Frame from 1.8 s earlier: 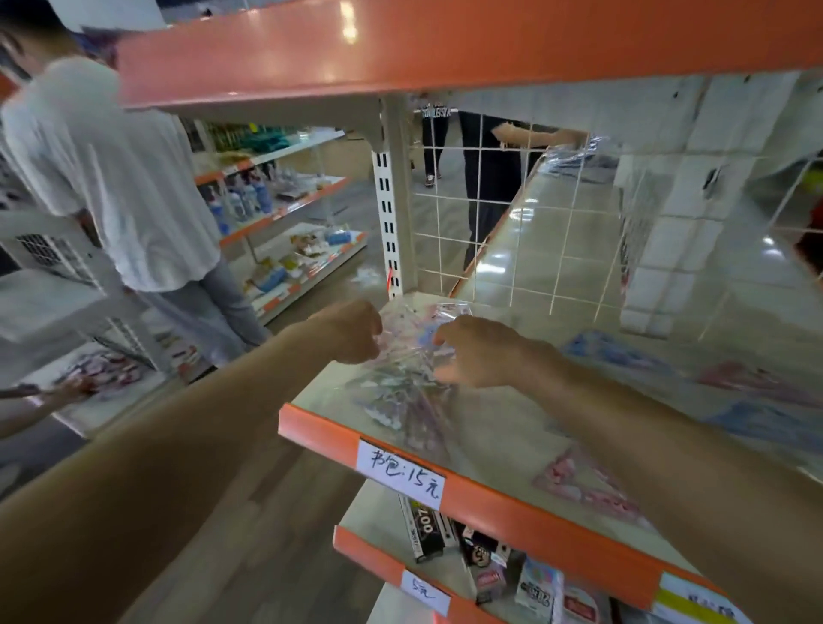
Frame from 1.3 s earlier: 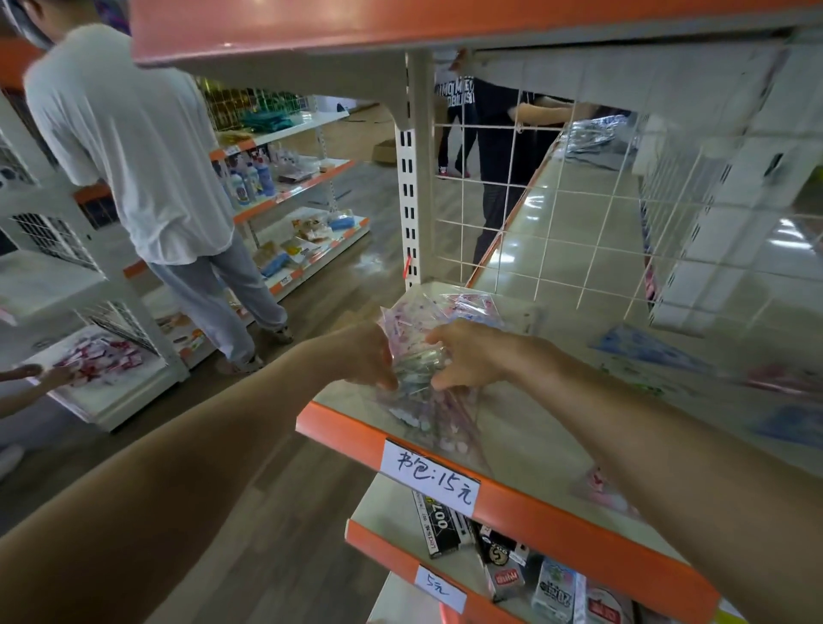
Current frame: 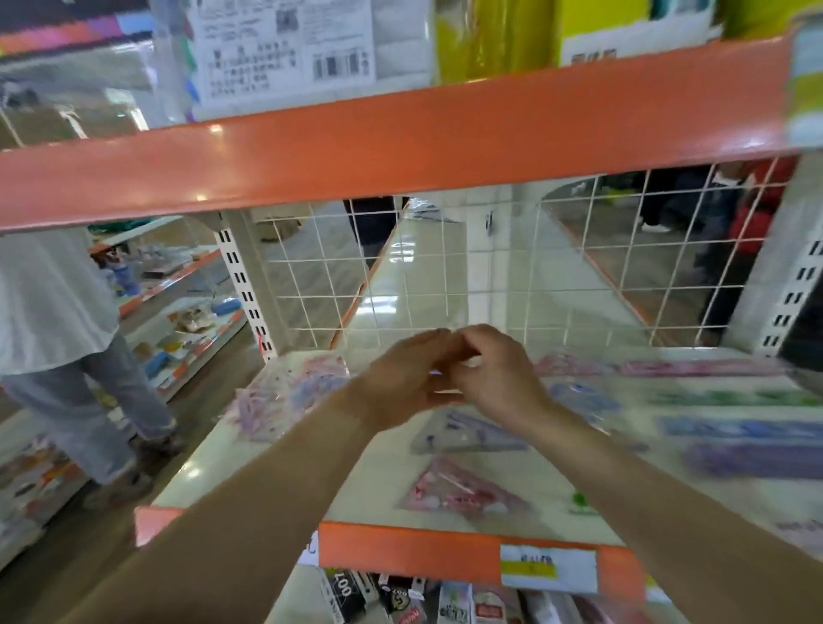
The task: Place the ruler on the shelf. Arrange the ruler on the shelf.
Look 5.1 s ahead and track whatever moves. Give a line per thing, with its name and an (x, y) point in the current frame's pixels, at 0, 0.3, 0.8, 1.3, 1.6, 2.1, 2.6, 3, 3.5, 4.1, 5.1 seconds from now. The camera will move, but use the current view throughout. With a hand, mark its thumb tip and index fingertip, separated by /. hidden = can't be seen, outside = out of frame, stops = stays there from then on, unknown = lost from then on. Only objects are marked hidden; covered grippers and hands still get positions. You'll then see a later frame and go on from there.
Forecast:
narrow green triangle ruler in clear sleeve: hidden (480, 358) (478, 356) (455, 379) (457, 388) (454, 395) (451, 398) stops
purple triangle ruler in clear sleeve: hidden hidden hidden hidden hidden hidden (288, 474) (288, 474) (285, 453) (405, 381) (590, 377)
left hand: (465, 342)/(472, 352) (463, 369)/(471, 360) (441, 368)/(438, 350) (426, 390)/(417, 374) (428, 400)/(417, 386) (420, 398)/(411, 384) (323, 416)/(322, 395) (253, 476)/(254, 449) (252, 485)/(242, 449) (364, 401)/(374, 400) (561, 396)/(588, 386)
right hand: (442, 355)/(438, 347) (549, 319)/(537, 309) (515, 354)/(510, 338) (492, 373)/(504, 370) (494, 385)/(504, 393) (495, 389)/(496, 383) (373, 402)/(367, 394) (279, 498)/(312, 479) (296, 497)/(311, 486) (445, 373)/(437, 374) (587, 414)/(571, 401)

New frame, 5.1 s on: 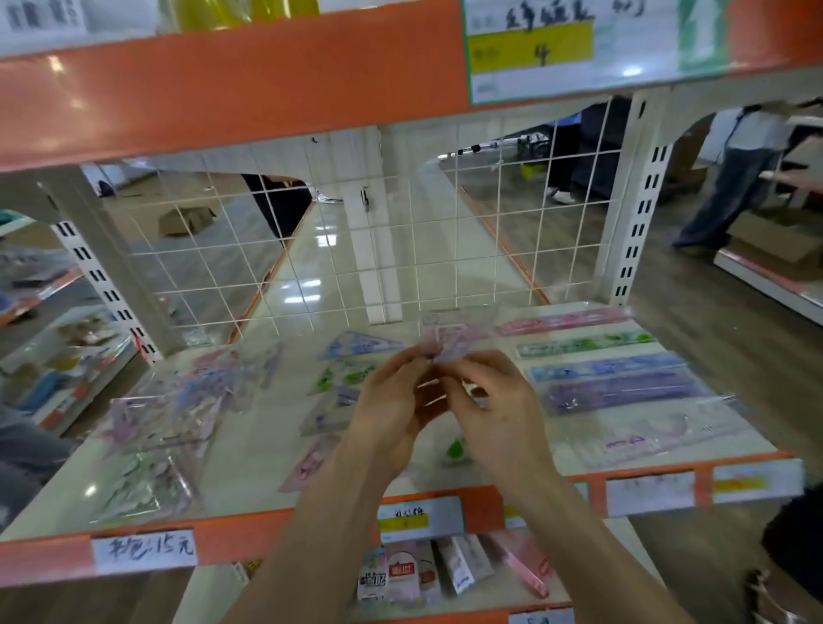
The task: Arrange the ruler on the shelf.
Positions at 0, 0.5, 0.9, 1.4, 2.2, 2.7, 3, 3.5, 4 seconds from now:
purple triangle ruler in clear sleeve: (453, 340) (463, 333) (467, 342) (471, 381) (453, 394) (466, 395) (474, 396) stops
green triangle ruler in clear sleeve: (145, 488) (145, 488) (145, 488) (145, 488) (145, 488) (145, 488) (145, 488) (144, 481) (154, 472)
left hand: (425, 360)/(447, 348) (423, 353)/(438, 345) (429, 368)/(434, 348) (441, 389)/(439, 392) (413, 384)/(413, 374) (218, 414)/(220, 403) (118, 459)/(117, 456) (129, 491)/(112, 501) (143, 490)/(118, 500)
right hand: (445, 374)/(433, 364) (501, 330)/(496, 318) (511, 337)/(499, 322) (502, 380)/(493, 354) (476, 376)/(473, 366) (307, 399)/(301, 383) (194, 452)/(202, 438) (140, 511)/(167, 486) (162, 492)/(181, 491)

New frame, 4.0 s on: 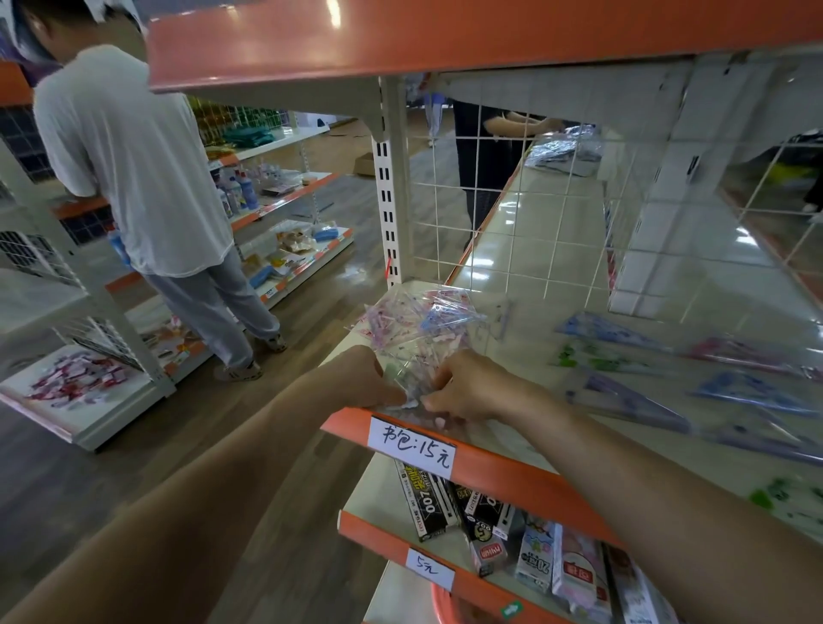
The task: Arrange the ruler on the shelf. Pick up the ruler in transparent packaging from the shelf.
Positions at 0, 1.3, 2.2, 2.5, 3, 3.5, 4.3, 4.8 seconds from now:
green triangle ruler in clear sleeve: (411, 381) (675, 285) (794, 408) (800, 422) outside outside (814, 499) (810, 511)
left hand: (407, 393)/(384, 392) (625, 290)/(632, 287) (754, 406)/(761, 408) (790, 446)/(767, 405) (803, 363)/(816, 363) outside (779, 509)/(776, 485) (679, 366)/(656, 346)
right hand: (424, 402)/(436, 407) (737, 277)/(737, 277) outside outside outside outside outside (742, 381)/(725, 356)

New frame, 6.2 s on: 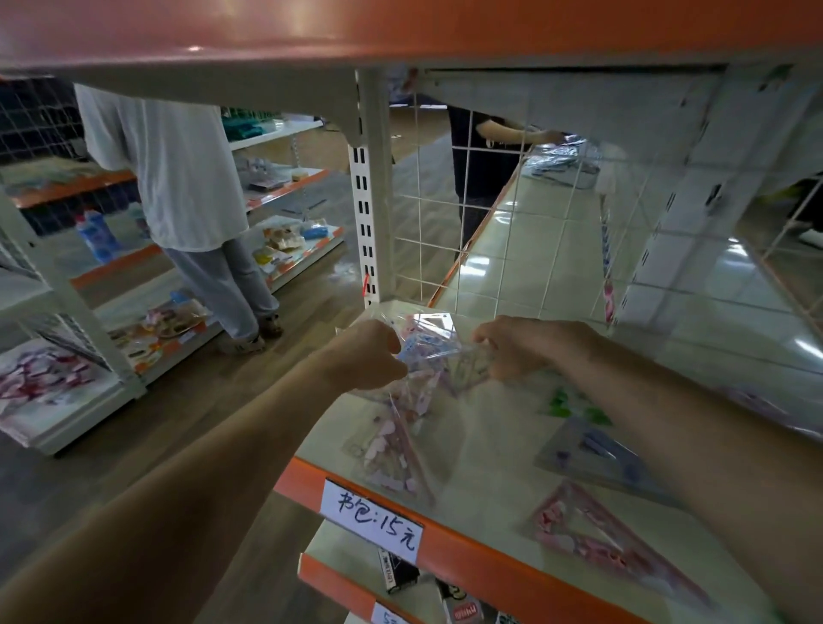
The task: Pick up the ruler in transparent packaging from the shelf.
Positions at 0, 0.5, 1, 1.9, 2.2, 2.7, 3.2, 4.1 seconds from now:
pink triangle ruler in clear sleeve: hidden (418, 325) (421, 322) (650, 320) (740, 338) (774, 368) (712, 387) (698, 399)
left hand: (403, 363)/(399, 346) (398, 354)/(398, 341) (390, 353)/(388, 335) (613, 327)/(605, 332) (689, 358)/(696, 352) (759, 377)/(756, 366) (715, 382)/(705, 377) (677, 375)/(676, 364)
right hand: (481, 368)/(476, 341) (419, 340)/(439, 329) (444, 333)/(457, 339) (728, 342)/(706, 338) outside/(821, 369) outside (801, 400)/(784, 380) (792, 417)/(782, 399)

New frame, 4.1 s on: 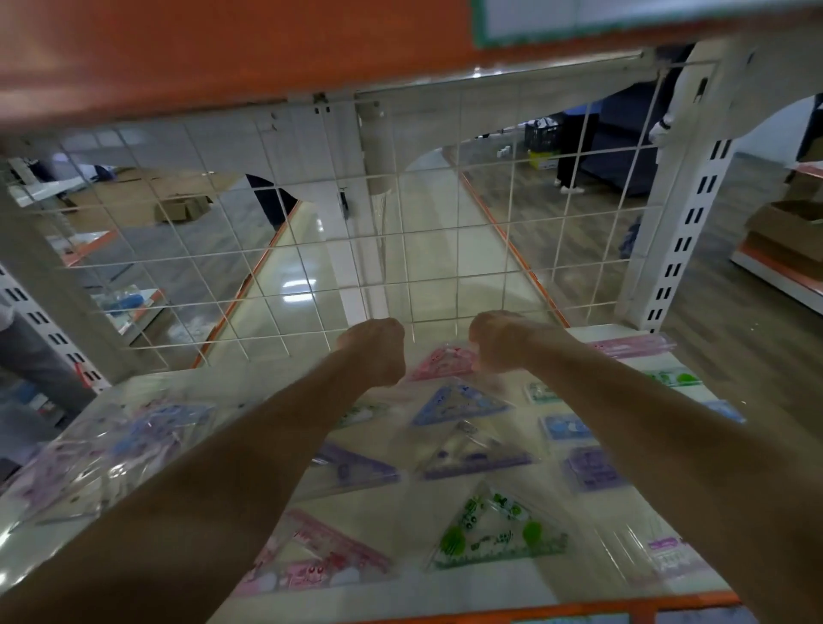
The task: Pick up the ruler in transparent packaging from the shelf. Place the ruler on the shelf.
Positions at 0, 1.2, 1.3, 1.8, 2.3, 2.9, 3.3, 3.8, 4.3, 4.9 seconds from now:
blue triangle ruler in clear sleeve: (49, 460) (49, 460) (49, 460) (66, 466) (71, 416) (261, 357) (301, 386) (306, 394) (366, 372) (457, 405)
left hand: (392, 357)/(394, 347) (13, 502)/(29, 475) (10, 511)/(25, 481) (54, 497)/(77, 470) (67, 475)/(82, 451) (255, 386)/(265, 381) (311, 397)/(335, 389) (301, 401)/(314, 391) (334, 381)/(335, 371) (413, 395)/(416, 385)
right hand: (475, 359)/(474, 345) (96, 481)/(113, 434) (82, 485)/(98, 439) (150, 446)/(125, 433) (144, 382)/(124, 384) (332, 350)/(318, 348) (371, 385)/(365, 359) (386, 383)/(375, 378) (430, 356)/(418, 342) (495, 385)/(488, 373)

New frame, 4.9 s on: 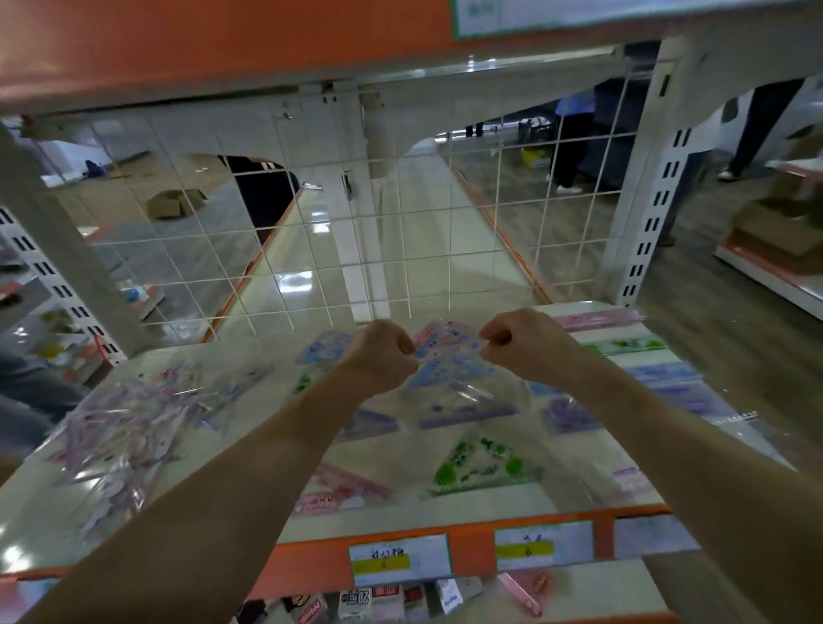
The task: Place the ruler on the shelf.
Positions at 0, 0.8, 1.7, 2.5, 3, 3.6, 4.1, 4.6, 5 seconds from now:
pink triangle ruler in clear sleeve: (111, 504) (111, 504) hidden (99, 512) (116, 472) (270, 345) (375, 306) (424, 309) (426, 287)
left hand: (410, 359)/(413, 351) (411, 379)/(411, 367) (207, 374)/(214, 370) (80, 501)/(87, 482) (88, 480)/(101, 471) (252, 355)/(258, 360) (370, 284)/(387, 307) (399, 321)/(417, 319) (386, 312)/(394, 305)
right hand: (483, 348)/(477, 339) (496, 375)/(480, 366) (294, 364)/(288, 354) (73, 541)/(114, 498) (132, 464)/(126, 473) (282, 333)/(280, 338) (364, 302)/(359, 297) (457, 298)/(445, 295) (468, 273)/(456, 273)

